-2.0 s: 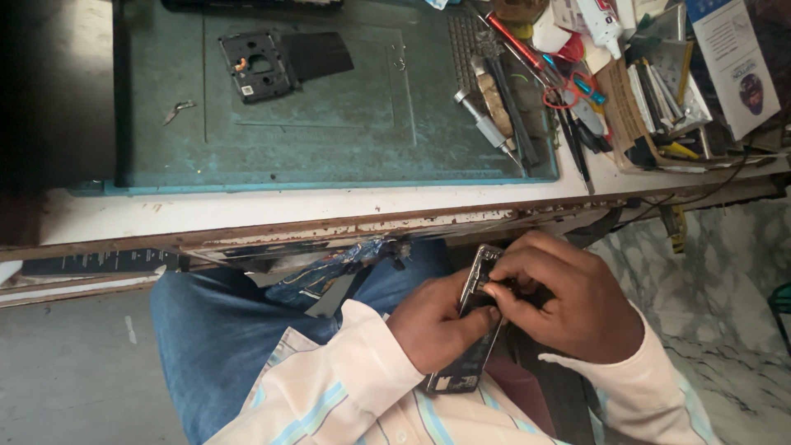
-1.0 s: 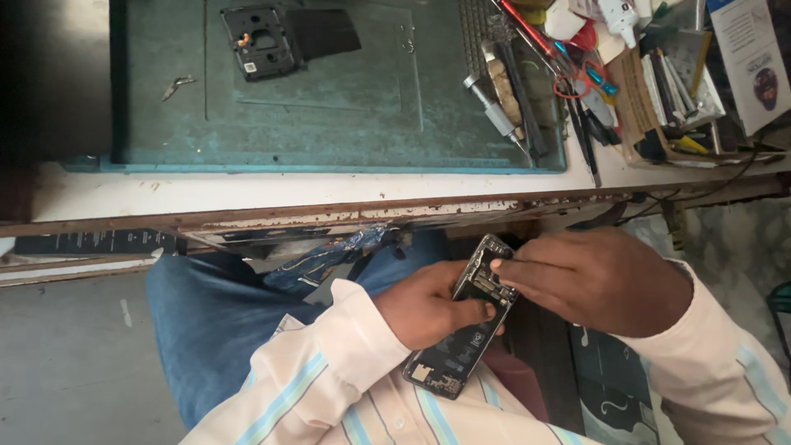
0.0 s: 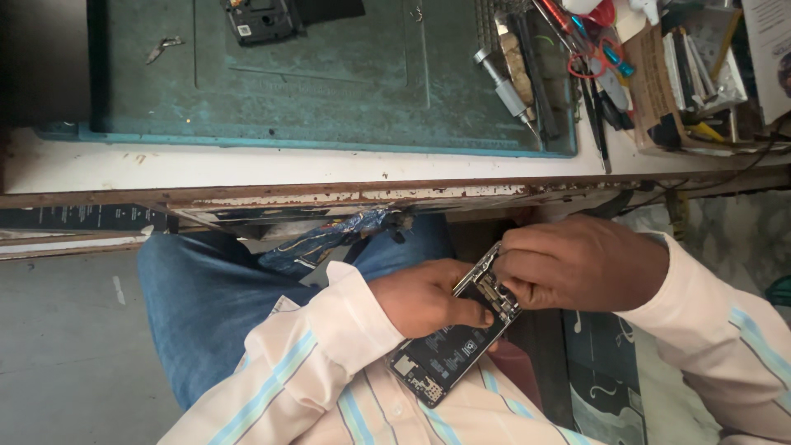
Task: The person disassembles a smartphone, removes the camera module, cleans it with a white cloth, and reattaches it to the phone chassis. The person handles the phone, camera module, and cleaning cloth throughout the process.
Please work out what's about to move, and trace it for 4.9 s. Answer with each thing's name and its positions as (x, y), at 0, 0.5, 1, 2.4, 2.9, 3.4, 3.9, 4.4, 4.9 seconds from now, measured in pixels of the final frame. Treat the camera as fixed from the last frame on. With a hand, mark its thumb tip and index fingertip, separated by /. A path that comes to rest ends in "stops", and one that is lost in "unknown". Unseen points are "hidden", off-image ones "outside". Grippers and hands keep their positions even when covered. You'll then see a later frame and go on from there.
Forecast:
opened black smartphone: (460, 329) (461, 333) (459, 336) (469, 305) (474, 302) (475, 304) (469, 306) (457, 311) (456, 309)
left hand: (488, 322)/(506, 318) (487, 323)/(502, 321) (486, 327)/(501, 321) (484, 305)/(487, 287) (489, 310)/(484, 292) (488, 309)/(486, 290) (490, 308)/(486, 291) (476, 309)/(477, 292) (472, 305)/(479, 288)
right hand: (513, 291)/(514, 274) (518, 286)/(515, 279) (522, 290)/(515, 282) (500, 289)/(515, 260) (503, 290)/(532, 263) (500, 289)/(533, 262) (501, 286)/(531, 269) (495, 286)/(510, 263) (495, 281)/(501, 252)

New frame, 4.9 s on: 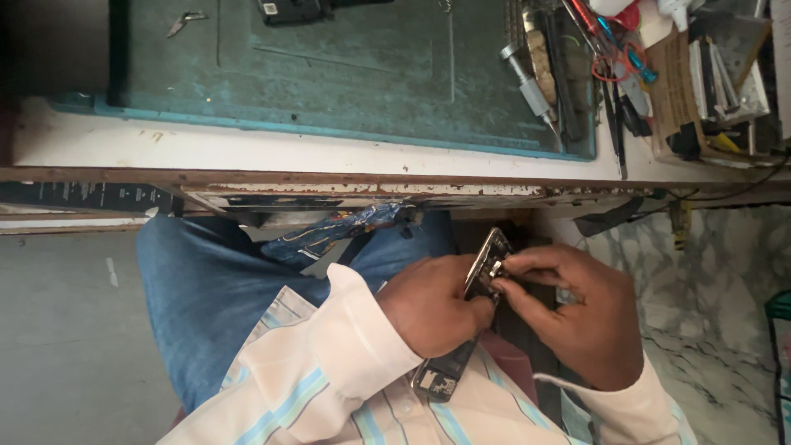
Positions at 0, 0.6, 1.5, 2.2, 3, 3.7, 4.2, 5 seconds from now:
opened black smartphone: (467, 311) (467, 314) (472, 315) (470, 318) (471, 321) (464, 320) (478, 292) (411, 51)
small square camera module: (497, 268) (500, 274) (508, 274) (508, 277) (535, 282) (553, 288) (566, 292) (544, 259)
left hand: (485, 309)/(491, 292) (490, 308)/(494, 291) (500, 310)/(496, 297) (491, 316)/(490, 303) (487, 316)/(495, 305) (489, 314)/(501, 295) (507, 289)/(524, 260) (430, 32)/outside
right hand: (507, 286)/(516, 256) (501, 293)/(509, 261) (506, 290)/(522, 262) (510, 291)/(518, 266) (535, 296)/(541, 263) (519, 322)/(504, 277) (564, 307)/(566, 264) (542, 278)/(547, 243)

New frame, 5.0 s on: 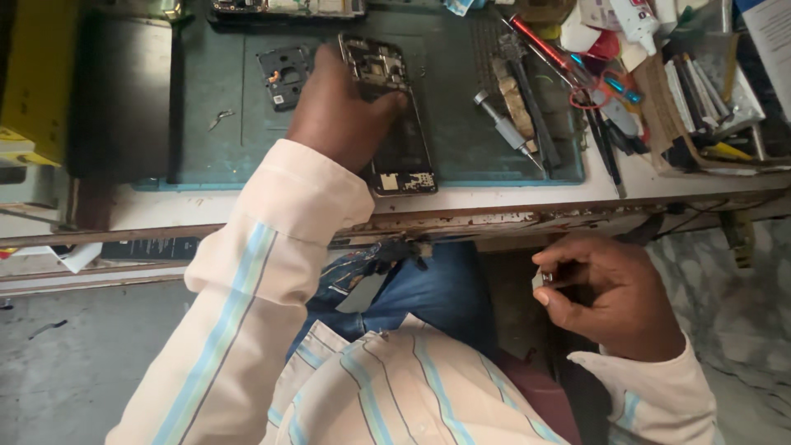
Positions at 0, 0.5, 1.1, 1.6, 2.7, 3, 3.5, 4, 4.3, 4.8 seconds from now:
opened black smartphone: (391, 116) (389, 112) (390, 118) (396, 133) stops
small square camera module: (543, 278) (536, 278) (527, 265) (503, 271) (458, 290) stops
left hand: (400, 100)/(355, 66) (397, 99)/(337, 54) (396, 109)/(341, 66) (425, 178)/(399, 133) (441, 283)/(463, 291) (441, 284)/(461, 290) (440, 283)/(461, 286) (442, 285)/(462, 286) (446, 298)/(457, 271) (446, 302)/(459, 277)
right hand: (544, 297)/(543, 262) (537, 296)/(538, 261) (524, 279)/(540, 245) (494, 281)/(518, 249) (461, 303)/(483, 281) (463, 303)/(486, 281) (462, 305)/(481, 289) (465, 301)/(483, 286) (468, 300)/(490, 283) (471, 306)/(489, 281)

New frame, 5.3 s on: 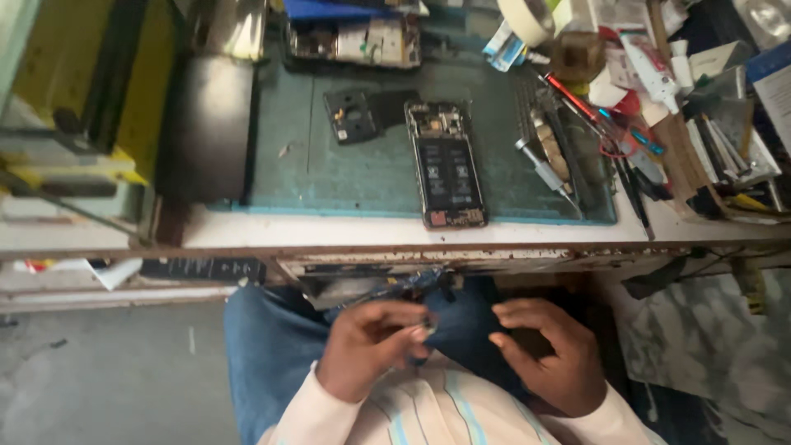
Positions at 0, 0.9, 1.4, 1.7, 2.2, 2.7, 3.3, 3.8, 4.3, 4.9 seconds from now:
small square camera module: (426, 329) (385, 337) (410, 366) (419, 410) (399, 408) (379, 414) (375, 417) (378, 408) (373, 382) (359, 370)
left hand: (417, 334)/(421, 314) (379, 350)/(377, 335) (403, 375)/(408, 357) (413, 420)/(416, 402) (397, 416)/(399, 396) (377, 422)/(375, 404) (372, 427)/(370, 408) (377, 418)/(373, 399) (370, 395)/(364, 372) (355, 380)/(350, 361)
right hand: (497, 338)/(510, 319) (540, 378)/(540, 369) (506, 378)/(513, 370) (464, 427)/(467, 416) (443, 420)/(440, 415) (520, 334)/(521, 330) (476, 320)/(479, 315) (474, 208)/(484, 197) (445, 92)/(453, 90) (441, 79)/(447, 80)

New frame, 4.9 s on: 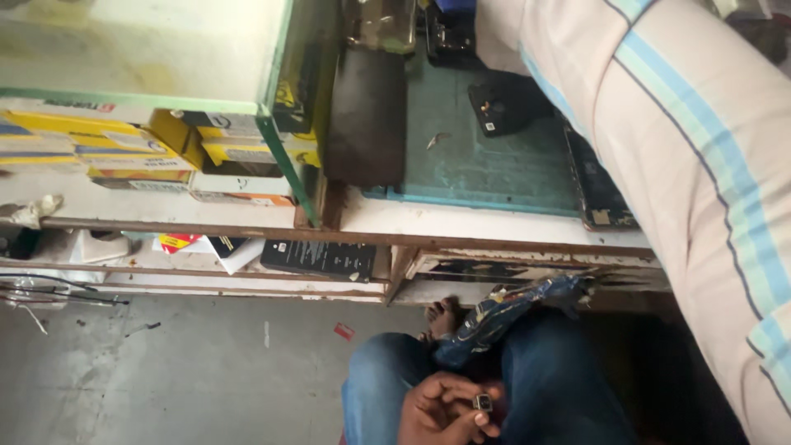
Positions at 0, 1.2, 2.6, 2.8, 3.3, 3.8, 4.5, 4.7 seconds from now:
small square camera module: (483, 403) (496, 423) hidden hidden hidden hidden hidden hidden
white cleaning cloth: hidden (585, 427) outside outside outside outside outside outside
left hand: (479, 414)/(472, 391) (501, 427)/(509, 411) outside outside outside/(489, 438) outside outside outside
right hand: (562, 94)/(568, 95) (612, 421)/(608, 405) outside outside outside outside/(518, 435) outside/(515, 430) outside/(511, 420)

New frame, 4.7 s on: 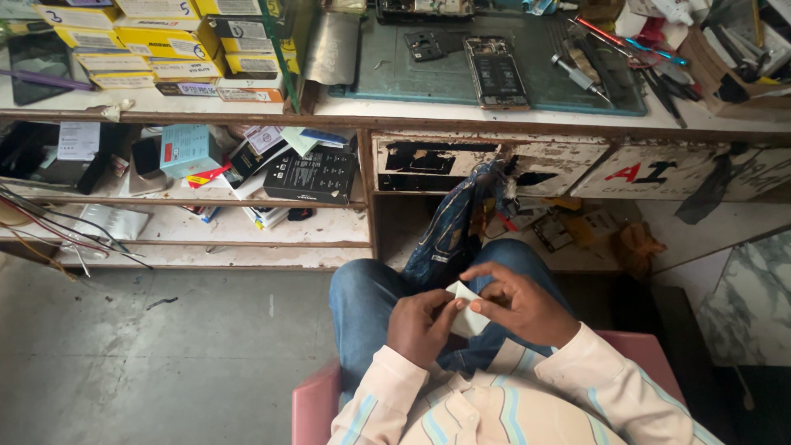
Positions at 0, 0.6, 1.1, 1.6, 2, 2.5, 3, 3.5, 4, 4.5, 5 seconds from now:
small square camera module: hidden hidden hidden (445, 284) (455, 288) (458, 284) (456, 285) (454, 286) (452, 281) (458, 288) (463, 291)
white cleaning cloth: (466, 309) (475, 311) (478, 303) (484, 302) (476, 307) (472, 300) (471, 303) (471, 309) (463, 302) (492, 300) (492, 293)
left hand: (463, 303)/(460, 304) (465, 311)/(466, 308) (441, 288)/(446, 281) (444, 286)/(450, 267) (452, 290)/(458, 268) (459, 292)/(463, 278) (455, 292)/(462, 279) (452, 291)/(460, 276) (451, 290)/(458, 272) (455, 295)/(458, 274) (460, 301)/(465, 284)
right hand: (473, 310)/(461, 281) (475, 312)/(470, 303) (480, 290)/(479, 285) (476, 288)/(470, 280) (464, 291)/(460, 282) (468, 291)/(466, 278) (474, 291)/(472, 283) (479, 299)/(474, 291) (474, 289)/(470, 282) (479, 294)/(476, 286) (474, 296)/(476, 285)

